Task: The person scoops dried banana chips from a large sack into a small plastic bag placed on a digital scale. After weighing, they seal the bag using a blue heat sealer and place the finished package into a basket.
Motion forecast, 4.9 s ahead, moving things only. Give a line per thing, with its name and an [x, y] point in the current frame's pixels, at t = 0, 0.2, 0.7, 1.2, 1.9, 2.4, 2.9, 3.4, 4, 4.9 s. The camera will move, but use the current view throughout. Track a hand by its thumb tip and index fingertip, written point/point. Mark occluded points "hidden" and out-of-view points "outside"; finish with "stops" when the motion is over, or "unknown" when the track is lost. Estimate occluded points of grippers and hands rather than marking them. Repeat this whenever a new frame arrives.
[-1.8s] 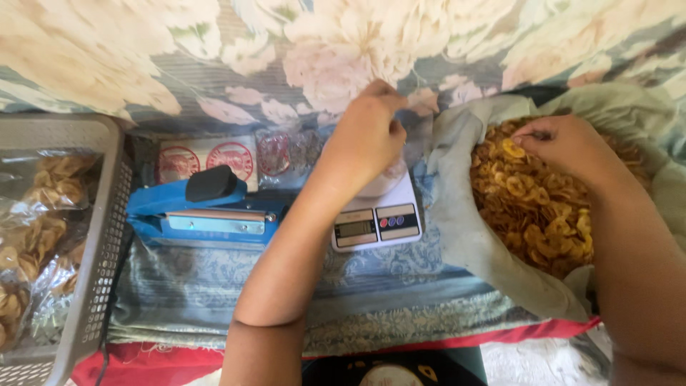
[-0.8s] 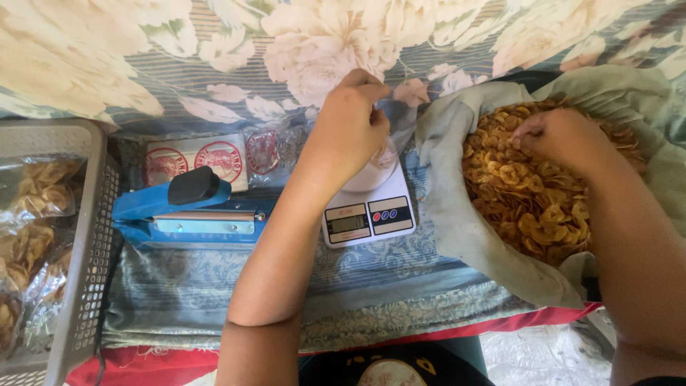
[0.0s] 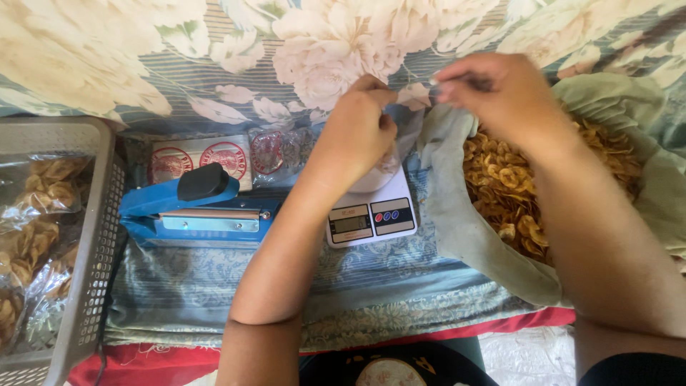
right hand: [447, 91]/[437, 79] [492, 125]/[495, 117] [504, 124]/[500, 120] [466, 116]/[468, 108] [470, 105]/[464, 87] [486, 158]/[489, 146] [510, 137]/[503, 131] [425, 95]/[425, 79] [519, 156]/[520, 152] [512, 170]/[503, 153]

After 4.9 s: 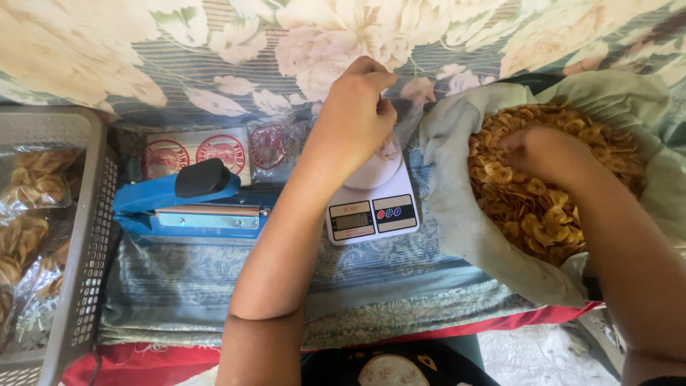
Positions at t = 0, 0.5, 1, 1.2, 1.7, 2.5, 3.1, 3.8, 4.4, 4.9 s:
left hand: [382, 105]/[393, 80] [394, 116]/[406, 92] [388, 111]/[403, 85] [391, 112]/[404, 89] [393, 115]/[404, 89] [388, 110]/[399, 86] [391, 112]/[401, 90] [375, 102]/[386, 80] [389, 113]/[401, 90] [391, 118]/[401, 91]
right hand: [509, 164]/[501, 147] [498, 124]/[495, 112] [485, 87]/[483, 70] [505, 143]/[501, 124] [509, 107]/[506, 97] [504, 150]/[499, 139] [516, 118]/[507, 110] [480, 125]/[477, 114] [500, 125]/[498, 121] [442, 92]/[437, 72]

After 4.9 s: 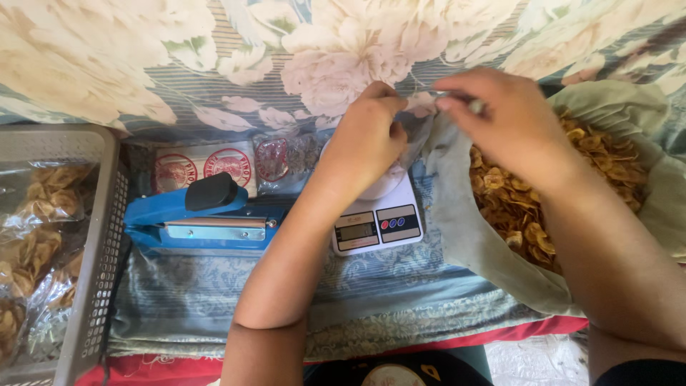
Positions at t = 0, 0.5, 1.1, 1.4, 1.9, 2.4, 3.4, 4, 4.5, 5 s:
small clear plastic bag: [408, 145] [407, 142] [407, 142] [397, 136] [399, 136] [405, 142] [391, 138] stops
left hand: [395, 129]/[404, 103] [392, 124]/[402, 100] [396, 128]/[403, 105] [385, 119]/[391, 96] [388, 118]/[395, 92] [394, 123]/[401, 99] [374, 108]/[382, 86] stops
right hand: [444, 104]/[440, 85] [477, 153]/[483, 147] [436, 101]/[430, 74] [514, 140]/[514, 137] [517, 159]/[521, 151] [512, 131]/[509, 130] [424, 128]/[417, 116] [520, 167]/[512, 163] [493, 174]/[488, 164] [501, 183]/[500, 172]

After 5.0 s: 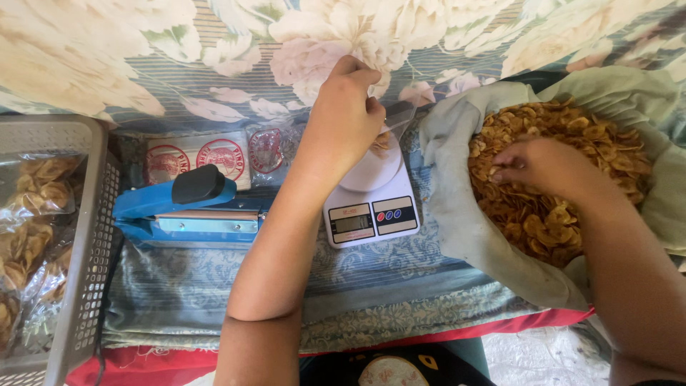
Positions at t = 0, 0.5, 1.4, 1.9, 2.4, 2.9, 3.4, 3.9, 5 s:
small clear plastic bag: [388, 129] [387, 130] [388, 131] [392, 129] [375, 126] [371, 125] [357, 145] [361, 149] [386, 136]
left hand: [370, 101]/[379, 75] [370, 100]/[380, 74] [370, 103]/[380, 75] [373, 105]/[383, 79] [368, 92]/[368, 73] [364, 114]/[362, 111] [353, 97]/[350, 96] [361, 98]/[355, 99] [372, 74]/[367, 66]
right hand: [499, 175]/[499, 164] [499, 160]/[506, 146] [498, 170]/[498, 155] [463, 92]/[456, 80] [407, 120]/[406, 109] [399, 126]/[392, 120] [426, 178]/[403, 170] [454, 166]/[438, 157] [414, 134]/[410, 126]

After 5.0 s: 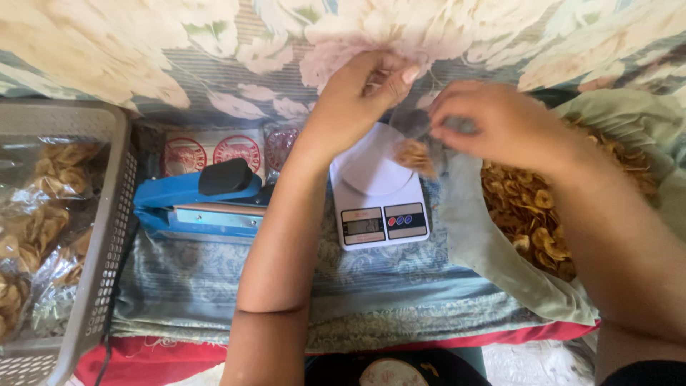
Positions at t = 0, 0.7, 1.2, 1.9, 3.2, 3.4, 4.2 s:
small clear plastic bag: [413, 139] [444, 71] [429, 48] [421, 68] [432, 95] [441, 90] [444, 86]
left hand: [407, 80]/[400, 72] [452, 93]/[453, 55] [392, 43]/[388, 16] [385, 45]/[383, 48] [430, 80]/[426, 81] [430, 86]/[425, 82] [435, 81]/[432, 79]
right hand: [440, 140]/[436, 132] [519, 35]/outside [466, 33]/[463, 27] [461, 42]/[457, 31] [465, 48]/[459, 43] [461, 53]/[456, 38] [459, 61]/[458, 45]

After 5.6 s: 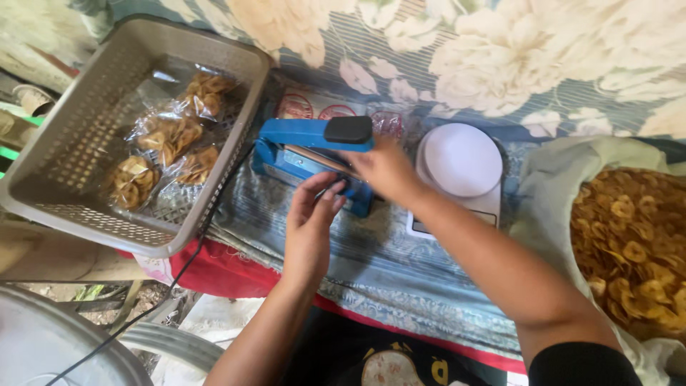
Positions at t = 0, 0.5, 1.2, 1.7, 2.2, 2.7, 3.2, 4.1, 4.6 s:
small clear plastic bag: [334, 169] [309, 181] [301, 180] [319, 164] [317, 154] stops
blue heat sealer: [311, 155] [311, 155] [311, 155] [311, 155] [306, 167] stops
left hand: [329, 195]/[329, 176] [305, 186]/[303, 170] [320, 191]/[280, 164] [326, 197]/[279, 165] [329, 199]/[283, 168] [328, 199]/[280, 169] [328, 199]/[280, 170] [304, 191]/[272, 175] [308, 191]/[284, 179]
right hand: [352, 155]/[339, 144] [337, 196]/[313, 180] [309, 183]/[284, 150] [371, 126]/[346, 103] [344, 175]/[327, 154] [345, 176]/[329, 157] [346, 181]/[332, 161] [355, 182]/[338, 162] [355, 182]/[337, 162]

